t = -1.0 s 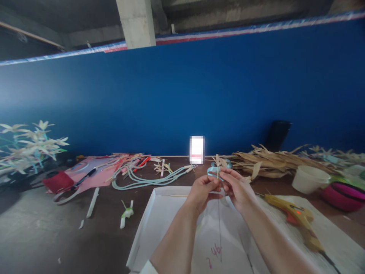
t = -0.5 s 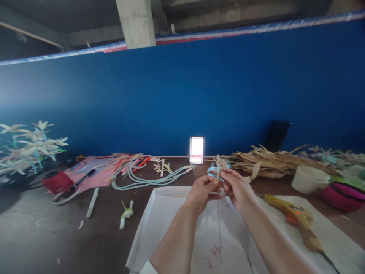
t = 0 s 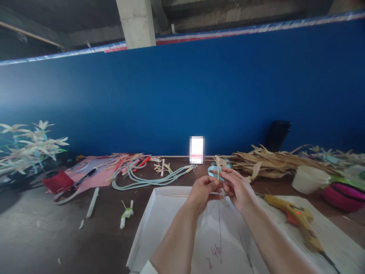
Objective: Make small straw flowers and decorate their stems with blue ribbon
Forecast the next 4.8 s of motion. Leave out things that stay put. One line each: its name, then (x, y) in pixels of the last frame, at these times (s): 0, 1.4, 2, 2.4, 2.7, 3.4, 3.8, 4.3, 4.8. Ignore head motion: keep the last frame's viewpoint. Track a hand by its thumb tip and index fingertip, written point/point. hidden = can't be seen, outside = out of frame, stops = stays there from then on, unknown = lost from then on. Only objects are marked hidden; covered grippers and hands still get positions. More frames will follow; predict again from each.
left hand: (221, 181)/(220, 184) (217, 176)/(215, 183) (209, 163)/(210, 162) (210, 167)/(211, 171) (213, 169)/(214, 171) (213, 170)/(213, 171) (213, 169)/(213, 170) (211, 168)/(210, 168) (210, 168)/(211, 168)
right hand: (222, 171)/(221, 170) (220, 171)/(220, 170) (218, 170)/(218, 170) (217, 172)/(217, 171) (216, 172)/(215, 172) (215, 172)/(215, 171) (214, 172)/(214, 172) (214, 174)/(215, 176) (215, 174)/(215, 177)

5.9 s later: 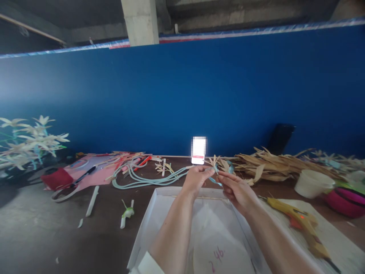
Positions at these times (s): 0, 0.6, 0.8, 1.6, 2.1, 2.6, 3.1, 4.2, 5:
small straw flower on a thin stem: (216, 172) (216, 172) (215, 171) (208, 171) (204, 175) (212, 180) (215, 180) (220, 181) (221, 182)
light blue ribbon strip: (213, 179) (213, 178) (213, 176) (215, 181) (215, 182) (220, 186) (222, 187) (225, 185) (225, 186)
yellow hot glue gun: (299, 217) (299, 217) (299, 217) (299, 217) (299, 217) (324, 224) hidden (261, 198) (260, 200)
left hand: (214, 170)/(213, 170) (215, 170)/(214, 170) (215, 170)/(214, 170) (212, 170)/(211, 171) (205, 173)/(205, 172) (212, 180)/(212, 180) (216, 181)/(215, 182) (221, 182)/(218, 182) (222, 182)/(219, 182)
right hand: (219, 176)/(217, 172) (219, 176)/(217, 172) (219, 176)/(216, 172) (263, 166)/(262, 162) (319, 224)/(337, 242) (307, 221)/(322, 237) unknown

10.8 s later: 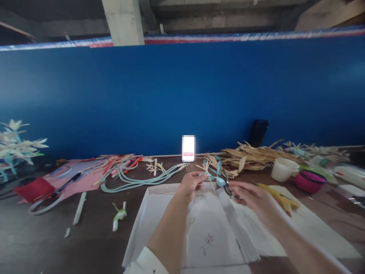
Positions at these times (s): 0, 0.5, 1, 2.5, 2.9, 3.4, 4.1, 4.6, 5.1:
right hand: (234, 187)/(229, 182) (210, 182)/(209, 173) (210, 183)/(209, 173) (214, 184)/(211, 173) (212, 184)/(215, 170) (212, 177)/(212, 180) (212, 180)/(211, 172) (214, 182)/(210, 173) (214, 188)/(209, 171)

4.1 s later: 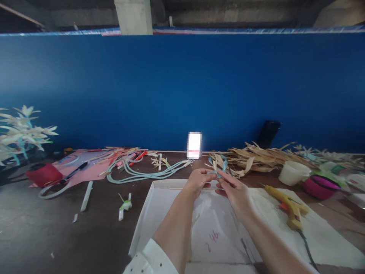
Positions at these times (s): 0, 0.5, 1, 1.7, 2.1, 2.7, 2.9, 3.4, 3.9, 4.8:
right hand: (219, 178)/(218, 170) (221, 180)/(217, 171) (221, 187)/(217, 169) (221, 178)/(219, 174) (221, 180)/(219, 171) (221, 179)/(223, 171) (221, 179)/(223, 172) (221, 178)/(219, 174) stops

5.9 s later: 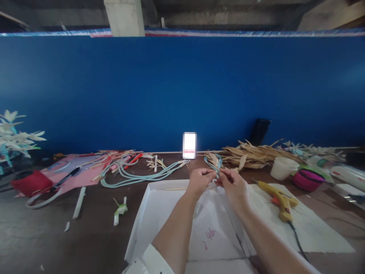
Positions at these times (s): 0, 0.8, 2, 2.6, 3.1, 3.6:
small straw flower on a thin stem: (218, 171) (216, 169) (210, 164) (201, 154) stops
light blue ribbon strip: (217, 174) (217, 176) (210, 168) (201, 158) (204, 157) (204, 158)
left hand: (217, 172)/(216, 173) (216, 172)/(216, 172) (209, 165)/(210, 166) (200, 156)/(202, 157) (203, 153)/(203, 154) (204, 154)/(202, 156)
right hand: (220, 172)/(218, 170) (219, 175)/(217, 171) (211, 169)/(211, 170) (202, 159)/(202, 159) (210, 155)/(207, 155) (206, 159)/(205, 162)

